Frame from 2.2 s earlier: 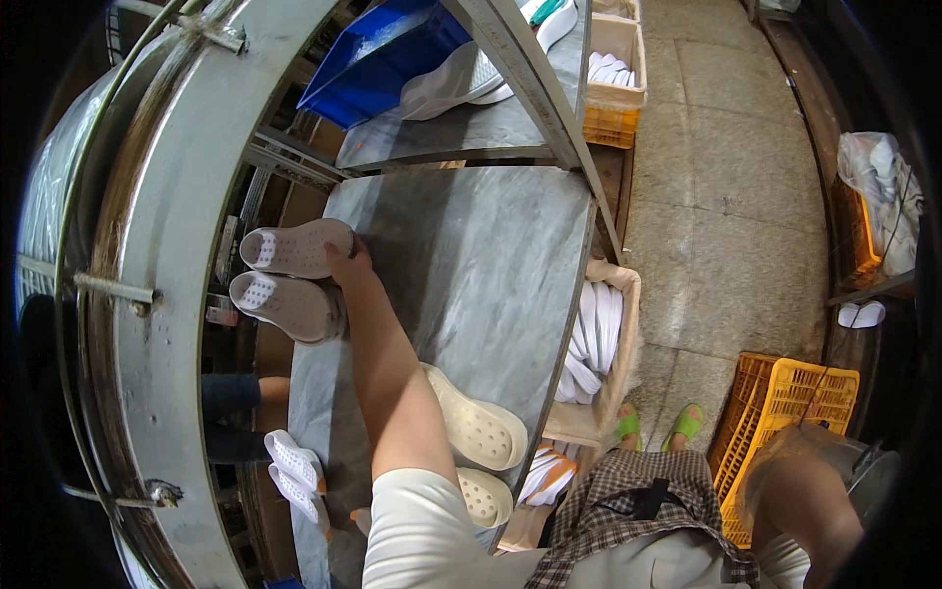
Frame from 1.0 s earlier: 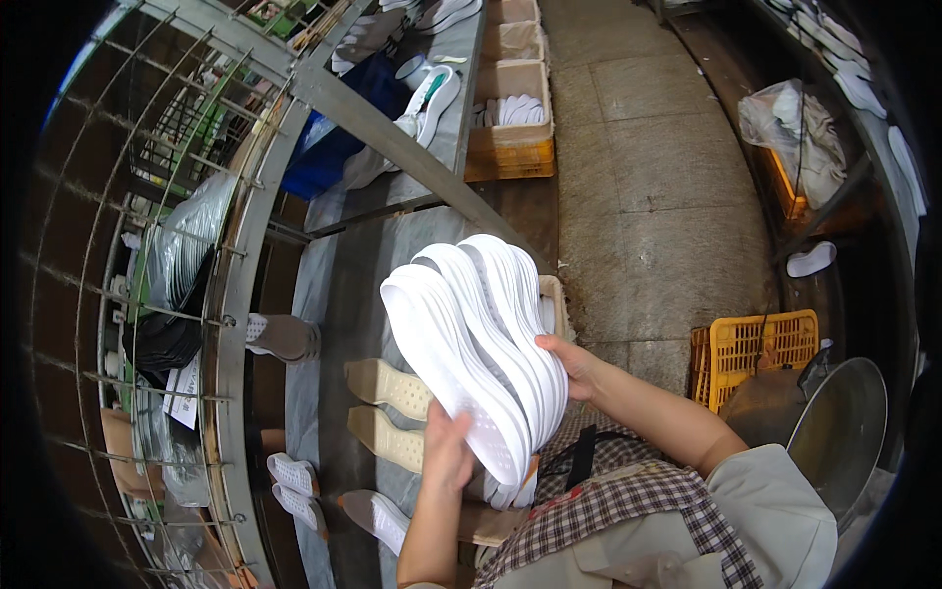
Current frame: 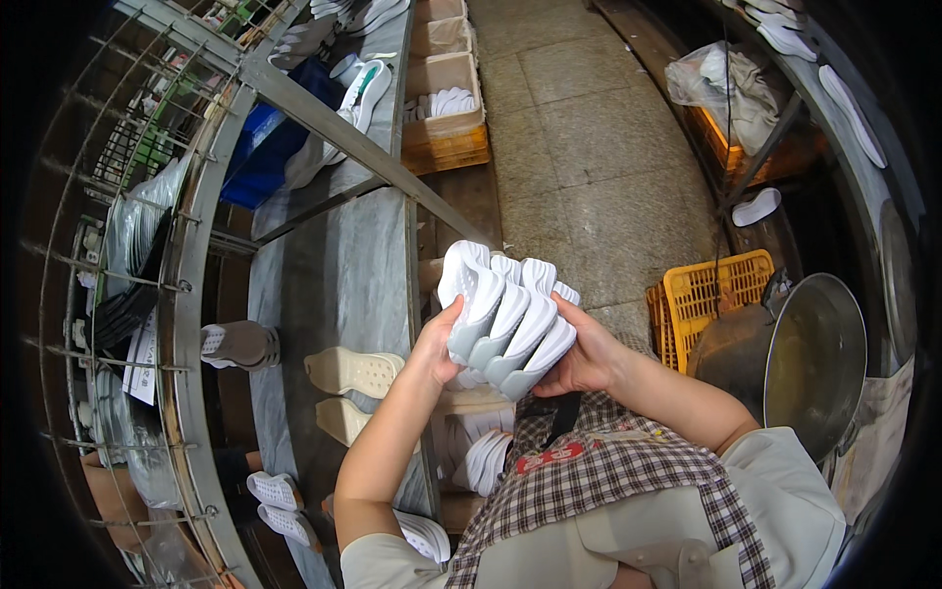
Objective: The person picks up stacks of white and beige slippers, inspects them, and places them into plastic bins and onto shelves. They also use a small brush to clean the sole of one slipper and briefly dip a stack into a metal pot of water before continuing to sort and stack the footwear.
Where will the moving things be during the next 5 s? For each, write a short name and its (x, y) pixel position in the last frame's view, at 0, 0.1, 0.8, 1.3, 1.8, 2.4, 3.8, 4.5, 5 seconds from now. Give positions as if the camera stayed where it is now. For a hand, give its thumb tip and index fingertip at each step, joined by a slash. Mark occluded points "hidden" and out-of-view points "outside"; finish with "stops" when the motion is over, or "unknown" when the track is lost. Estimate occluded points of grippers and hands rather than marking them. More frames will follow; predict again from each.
stack of white soles with grey tread: (506, 320) (505, 321) (502, 323) (496, 316) (492, 303) (475, 247) (462, 281) (481, 212) (459, 270)
left hand: (460, 292)/(493, 299) (460, 293)/(493, 301) (458, 291)/(490, 298) (453, 285)/(485, 291) (449, 275)/(479, 283) (429, 264)/(450, 246) (426, 277)/(452, 249) (419, 297)/(458, 265) (397, 332)/(437, 291)
right hand: (554, 293)/(513, 324) (555, 294)/(513, 325) (556, 293)/(512, 325) (557, 286)/(512, 319) (555, 274)/(509, 308) (529, 256)/(537, 238) (552, 224)/(510, 184) (617, 210)/(528, 204) (573, 283)/(515, 271)

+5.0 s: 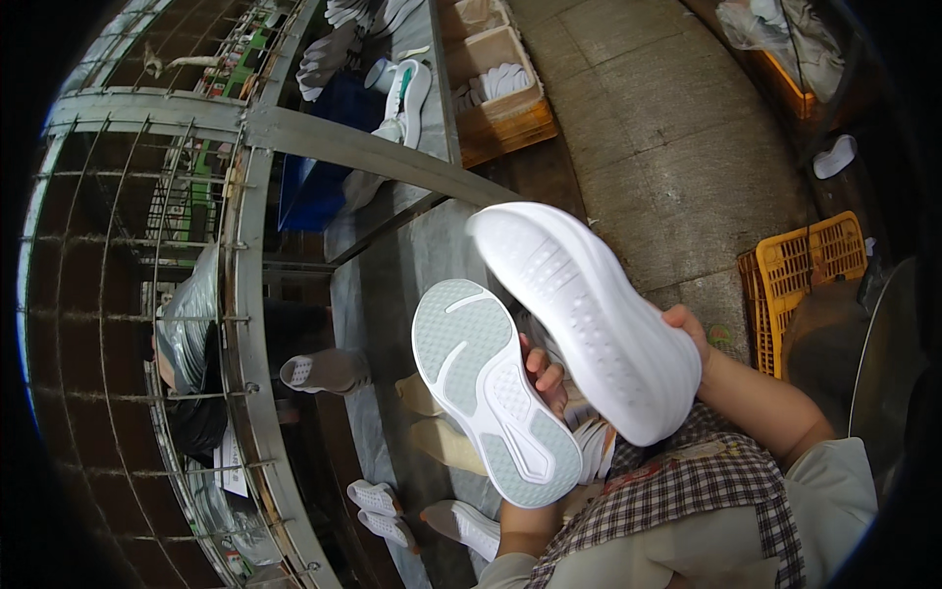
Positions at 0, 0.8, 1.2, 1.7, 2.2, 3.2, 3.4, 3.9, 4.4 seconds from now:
stack of white soles with grey tread: (548, 350) (545, 345) (515, 357) (457, 307) (412, 261) stops
stack of white soles with grey tread: (324, 371) (324, 371) (324, 371) (324, 371) (324, 371) (335, 380) (343, 390) (461, 380) (588, 334)
left hand: (492, 380)/(527, 338) (473, 378)/(489, 323) (460, 377)/(478, 367) (441, 351)/(437, 321) (391, 293)/(389, 282) (342, 395)/(350, 387) (359, 426)/(371, 411) (513, 462)/(519, 431) (549, 295)/(558, 289)
right hand: (665, 319)/(605, 301) (669, 298)/(620, 308) (656, 299)/(604, 301) (535, 254)/(512, 269) (506, 197)/(514, 205) (597, 320)/(598, 318) (545, 332)/(541, 321) (525, 388)/(527, 327) (641, 303)/(616, 312)

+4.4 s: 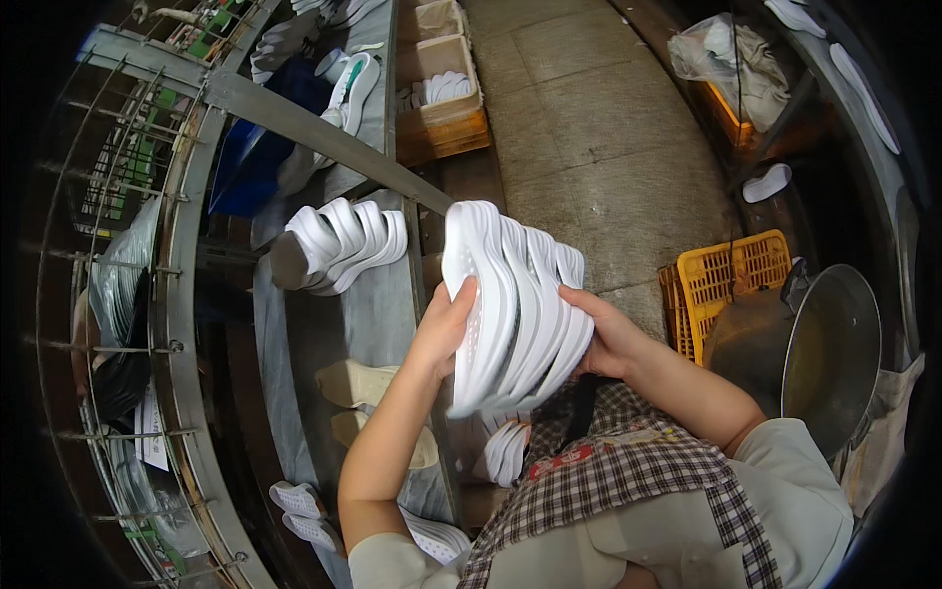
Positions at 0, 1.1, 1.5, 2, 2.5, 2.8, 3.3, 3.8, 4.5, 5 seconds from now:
stack of white soles with grey tread: (511, 309) (533, 327) (534, 266) (523, 239) (517, 251) (520, 254) (498, 319) (475, 327) (458, 354) (458, 352)
left hand: (472, 280)/(480, 277) (502, 283)/(523, 290) (488, 275)/(494, 253) unknown
right hand: (561, 289)/(537, 302) (590, 298)/(556, 318) (575, 296)/(578, 256) (572, 320)/(585, 238) (578, 327)/(589, 229) (576, 319)/(586, 220) (595, 303)/(560, 258) (615, 309)/(529, 282) (574, 338)/(522, 318) (586, 310)/(532, 321)

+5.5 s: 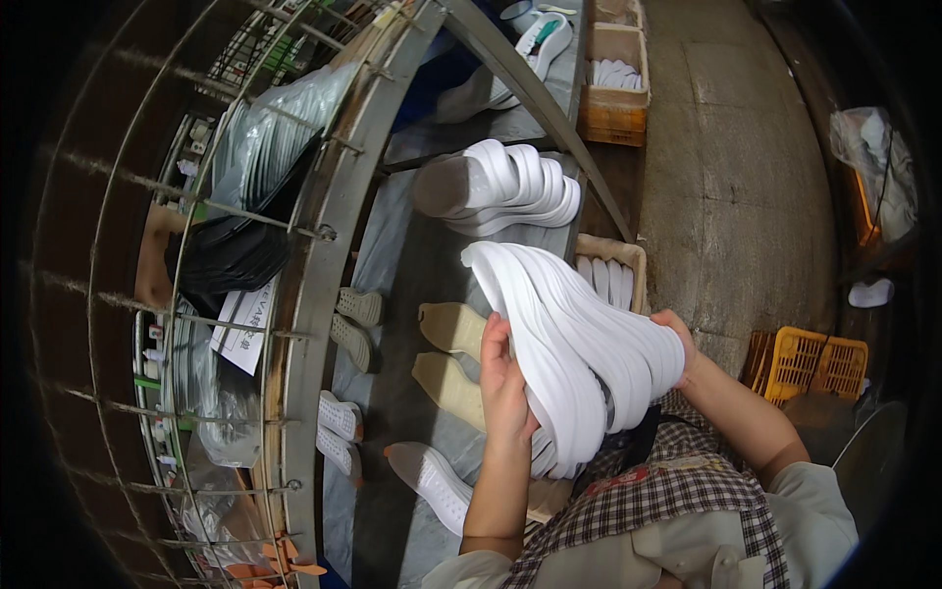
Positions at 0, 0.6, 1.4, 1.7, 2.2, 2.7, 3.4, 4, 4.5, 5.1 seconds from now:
stack of white soles with grey tread: (574, 346) (487, 245) (478, 247) stops
olive green sole: (350, 342) (341, 333) (332, 325) (351, 298) (394, 371) (551, 311) (594, 324) (645, 386) (595, 406) (449, 435)
olive green sole: (359, 306) (359, 306) (359, 306) (363, 305) (369, 342) (621, 290) (656, 300) (679, 339) (599, 373) (451, 416)
left hand: (515, 345)/(510, 314) (452, 270)/(449, 255) (347, 351)/(350, 346) (359, 307)/(361, 301) (401, 408)/(404, 395) (581, 408)/(564, 343) (592, 343)/(595, 293) (559, 364)/(582, 332) (523, 375)/(515, 360) (456, 425)/(465, 375)
right hand: (655, 314)/(609, 322) (597, 225)/(583, 233) (681, 334)/(678, 342) (685, 354)/(683, 359) (601, 364)/(591, 339) (605, 426)/(609, 323) (652, 425)/(668, 348) (691, 410)/(745, 277) (641, 388)/(648, 326) (568, 469)/(557, 468)

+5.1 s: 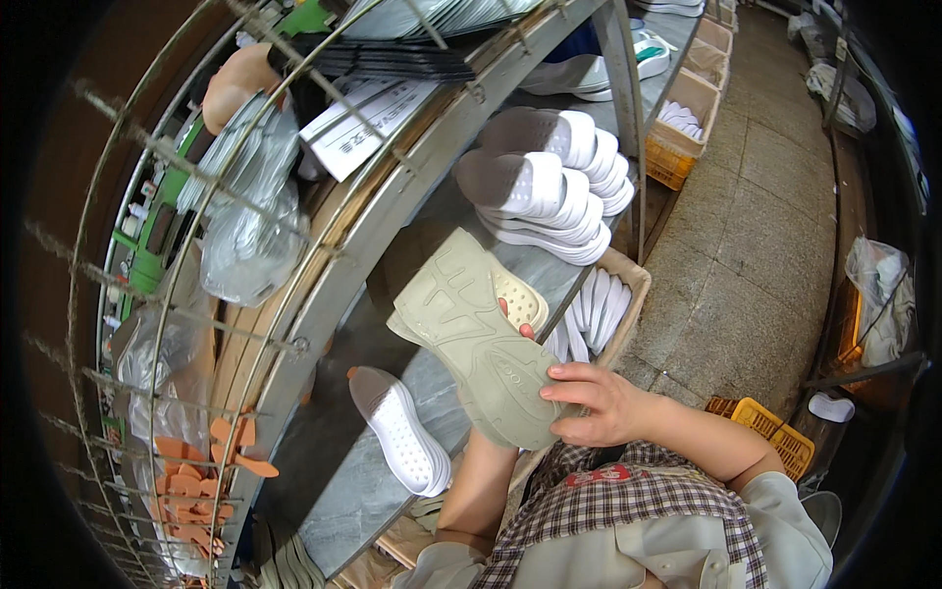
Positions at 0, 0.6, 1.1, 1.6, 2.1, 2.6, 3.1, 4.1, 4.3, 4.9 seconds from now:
olive green sole: (456, 361) (439, 372) (461, 342) (502, 334) hidden hidden hidden hidden hidden hidden
olive green sole: (478, 336) (502, 301) (493, 279) (507, 296) (507, 296) hidden hidden hidden hidden hidden
left hand: (461, 356)/(487, 309) (422, 376)/(453, 345) (456, 366)/(437, 351) (498, 351)/(493, 332) (738, 197)/(742, 191) (753, 94)/(751, 86) (695, 5)/outside outside outside outside
right hand: (559, 433)/(557, 424) (571, 338)/(561, 308) (540, 287)/(539, 280) (551, 307)/(555, 301) (741, 231)/(738, 230) (784, 178)/(781, 178) (785, 106)/(784, 108) (760, 64)/(759, 64) (753, 61)/(752, 62) (728, 27)/(725, 33)

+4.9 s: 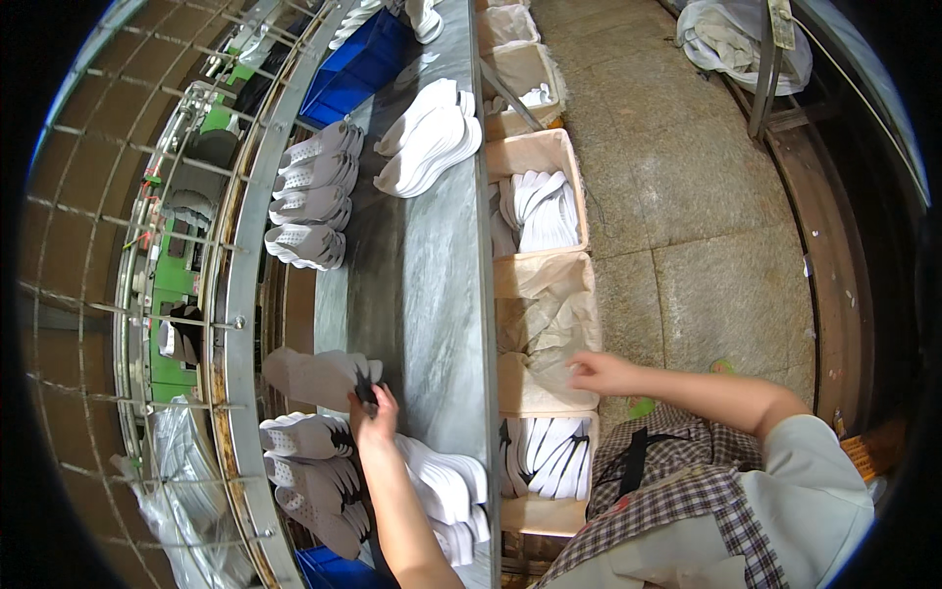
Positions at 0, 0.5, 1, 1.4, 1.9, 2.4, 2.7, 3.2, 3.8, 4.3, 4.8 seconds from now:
stack of white soles with black tread: (324, 377) (506, 413) (641, 373) (717, 372) (730, 396) (729, 397) (720, 385) (706, 379) (673, 366) (741, 417) (732, 396)
left hand: (347, 389)/(364, 382) (558, 487)/(537, 471) (575, 401)/(545, 369) (680, 362)/(669, 329) (706, 352)/(715, 333) (704, 359)/(713, 342) (687, 389)/(689, 357) (661, 389)/(662, 358) (633, 398)/(633, 372) (643, 404)/(665, 360) (636, 405)/(642, 361)
right hand: (566, 385)/(564, 369) (523, 380)/(498, 406) (691, 344)/(651, 326) (733, 326)/(700, 367) (743, 344)/(719, 382) (741, 346)/(714, 382) (747, 346)/(718, 340) (763, 386)/(733, 305) (745, 390)/(732, 271) (769, 326)/(760, 310) (816, 319)/(737, 296)

